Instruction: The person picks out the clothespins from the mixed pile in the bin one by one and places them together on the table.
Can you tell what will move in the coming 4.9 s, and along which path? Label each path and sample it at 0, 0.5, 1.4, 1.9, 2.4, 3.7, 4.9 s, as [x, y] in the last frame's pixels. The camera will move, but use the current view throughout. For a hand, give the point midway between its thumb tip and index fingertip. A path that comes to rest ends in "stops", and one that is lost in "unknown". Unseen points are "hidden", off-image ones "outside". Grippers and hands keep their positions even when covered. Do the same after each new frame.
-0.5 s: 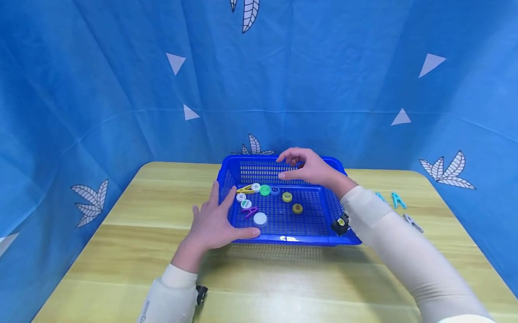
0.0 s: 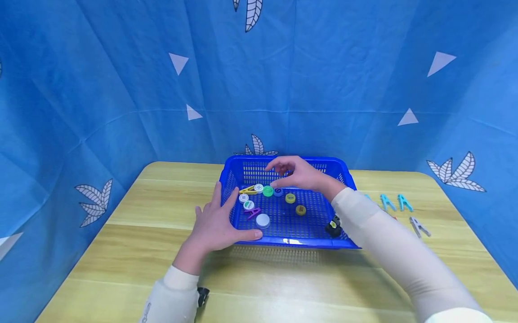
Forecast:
purple clothespin: [253, 213] [253, 213] [253, 213] [253, 213] [254, 213] [258, 212] [268, 203]
right hand: [270, 177] [260, 190] [260, 207] [261, 210] [260, 211] [262, 207] [271, 199]

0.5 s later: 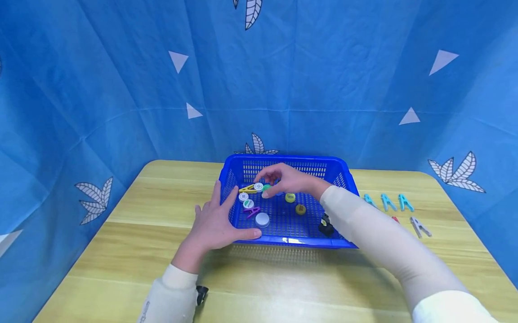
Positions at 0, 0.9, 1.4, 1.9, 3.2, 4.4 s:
purple clothespin: [253, 212] [253, 212] [253, 212] [254, 212] [257, 211] [267, 202]
right hand: [260, 189] [260, 206] [261, 208] [260, 210] [262, 206] [271, 198]

